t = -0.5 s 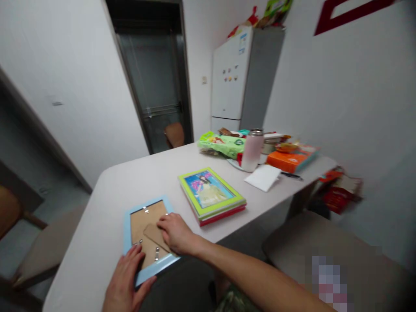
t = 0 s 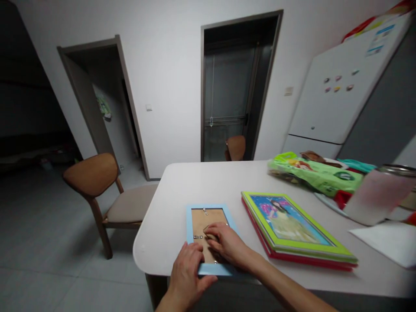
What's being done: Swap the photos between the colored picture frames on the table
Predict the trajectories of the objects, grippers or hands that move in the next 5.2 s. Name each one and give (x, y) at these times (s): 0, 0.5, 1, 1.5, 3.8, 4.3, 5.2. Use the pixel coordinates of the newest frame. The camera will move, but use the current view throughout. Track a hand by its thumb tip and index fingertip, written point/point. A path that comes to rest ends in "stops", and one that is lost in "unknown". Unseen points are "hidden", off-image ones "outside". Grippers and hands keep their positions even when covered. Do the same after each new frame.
light blue picture frame: (212, 236) (212, 236) (215, 237) (215, 237) (229, 224) (219, 238) (221, 242)
brown backing board with stand: (211, 234) (212, 237) (215, 239) (215, 238) (165, 231) stops
pink portrait photo: hidden hidden hidden hidden (232, 225) (193, 222) (192, 240)
left hand: (217, 279)/(207, 264) (217, 279)/(206, 266) (216, 279)/(205, 265) (215, 278)/(205, 265) (239, 248)/(226, 219) (188, 227)/(175, 213) (179, 249)/(176, 241)
right hand: (210, 240)/(203, 236) (202, 222)/(200, 222) (214, 217)/(208, 213) (224, 228)/(218, 225) (235, 221)/(234, 197) (240, 229)/(235, 212) (236, 235)/(232, 223)

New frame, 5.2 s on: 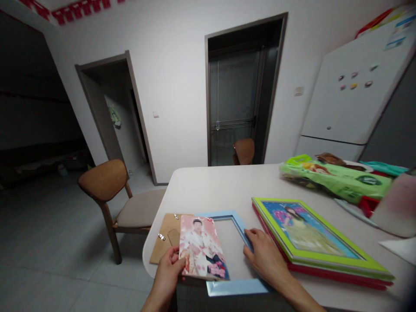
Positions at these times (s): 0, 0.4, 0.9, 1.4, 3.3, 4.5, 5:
brown backing board with stand: (168, 238) (168, 238) (168, 238) (168, 238) (179, 219) (226, 245) (226, 246)
pink portrait photo: (202, 247) (234, 235) hidden hidden hidden hidden hidden
cream printed paper insert: hidden hidden (239, 239) (232, 245) (244, 242) hidden hidden
left hand: (189, 255)/(186, 247) (217, 256)/(216, 242) (225, 271)/(219, 253) (227, 288)/(222, 260) (191, 254)/(184, 228) (226, 294)/(219, 271) (222, 292)/(218, 273)

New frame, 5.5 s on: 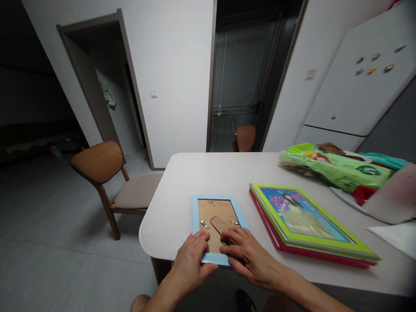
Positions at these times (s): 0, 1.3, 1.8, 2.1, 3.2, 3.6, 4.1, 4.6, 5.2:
light blue picture frame: (220, 227) (218, 229) (220, 234) (220, 234) (222, 237) (218, 235) (219, 237) (262, 206) (308, 211)
brown backing board with stand: (219, 225) (217, 230) (218, 233) (218, 233) (220, 235) (216, 236) (218, 235) (247, 208) hidden
pink portrait photo: hidden hidden hidden hidden hidden hidden hidden (263, 205) (309, 208)
stack of green and red picture frames: (302, 217) (302, 217) (302, 217) (302, 217) (302, 217) (302, 217) (302, 217) (302, 217) (317, 247)
left hand: (215, 270)/(212, 253) (214, 271)/(211, 243) (212, 279)/(210, 245) (211, 279)/(209, 244) (211, 277)/(214, 257) (224, 290)/(221, 262) (211, 280)/(213, 258) (265, 240)/(234, 207) (299, 231)/(278, 210)
right hand: (232, 259)/(220, 256) (209, 200)/(213, 204) (210, 203)/(211, 204) (210, 201)/(211, 203) (221, 209)/(217, 212) (208, 204)/(209, 206) (216, 195)/(216, 198) (262, 211)/(253, 211) (332, 207)/(327, 211)

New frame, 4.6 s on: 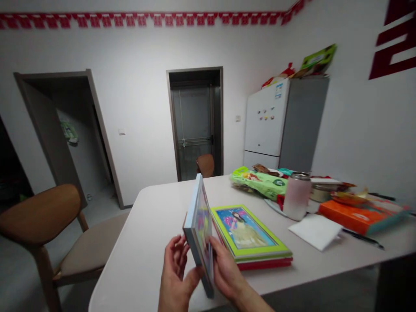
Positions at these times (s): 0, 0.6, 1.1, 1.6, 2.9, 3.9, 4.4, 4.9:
light blue picture frame: (201, 234) (245, 228) (208, 223) (180, 213) (175, 215) (188, 293) (192, 271) (191, 271)
brown backing board with stand: (193, 238) hidden hidden hidden hidden (161, 293) (178, 269) (177, 267)
pink portrait photo: (204, 232) (245, 226) (208, 221) (180, 212) (174, 214) hidden hidden hidden
stack of green and red picture frames: (247, 232) (260, 261) (215, 251) (185, 235) (169, 215) stops
left hand: (198, 266)/(182, 240) (239, 250)/(226, 233) unknown
right hand: (207, 238)/(201, 240) (259, 221)/(258, 225) (223, 224)/(221, 228) (196, 207)/(198, 202) (176, 230)/(176, 224) (209, 261)/(201, 251) (207, 252)/(205, 241) (202, 254)/(199, 250)

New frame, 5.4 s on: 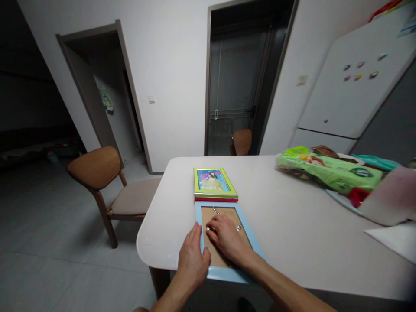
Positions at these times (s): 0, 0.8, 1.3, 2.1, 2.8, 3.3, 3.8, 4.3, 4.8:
light blue picture frame: (224, 238) (226, 238) (225, 238) (230, 240) (237, 242) (236, 243) (234, 243) stops
brown backing board with stand: (224, 237) (225, 238) (225, 238) (176, 235) (171, 241) stops
pink portrait photo: hidden hidden hidden hidden hidden (194, 234) (197, 238) (201, 214) hidden
cream printed paper insert: hidden hidden hidden (228, 238) (229, 231) hidden hidden hidden (238, 239)
left hand: (204, 249)/(201, 225) (204, 249)/(201, 225) (205, 248)/(201, 225) (165, 227)/(165, 228) (258, 275)/(246, 233) (176, 244)/(175, 230) (184, 256)/(182, 241) (199, 233)/(200, 218) (215, 254)/(211, 232)
right hand: (209, 227)/(208, 227) (232, 252)/(221, 243) (231, 245)/(226, 234) (244, 231)/(243, 219) (247, 226)/(249, 205) (252, 228)/(251, 217) (235, 228)/(234, 214) (214, 217)/(210, 208) (246, 226)/(237, 213)

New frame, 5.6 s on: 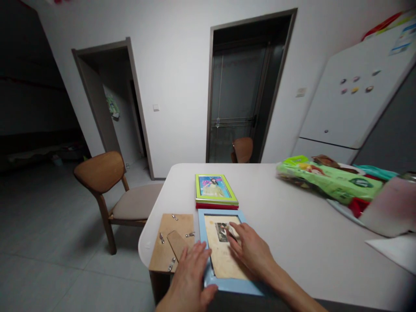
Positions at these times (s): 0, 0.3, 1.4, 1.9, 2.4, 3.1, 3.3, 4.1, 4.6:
brown backing board with stand: (174, 242) (176, 242) (230, 243) (233, 244) (234, 245) (227, 241) (227, 242) (226, 247) (232, 250)
left hand: (208, 286)/(209, 250) (160, 274)/(164, 245) (226, 278)/(223, 259) (234, 296)/(227, 270) (234, 293)/(226, 260) (228, 292)/(222, 261) (228, 294)/(222, 262) (228, 303)/(219, 259) (241, 302)/(240, 270)
right hand: (230, 236)/(228, 225) (184, 266)/(185, 244) (248, 265)/(238, 249) (247, 234)/(241, 233) (250, 242)/(243, 239) (230, 257)/(219, 249) (217, 244)/(209, 242) (216, 214)/(218, 217) (248, 222)/(244, 223)

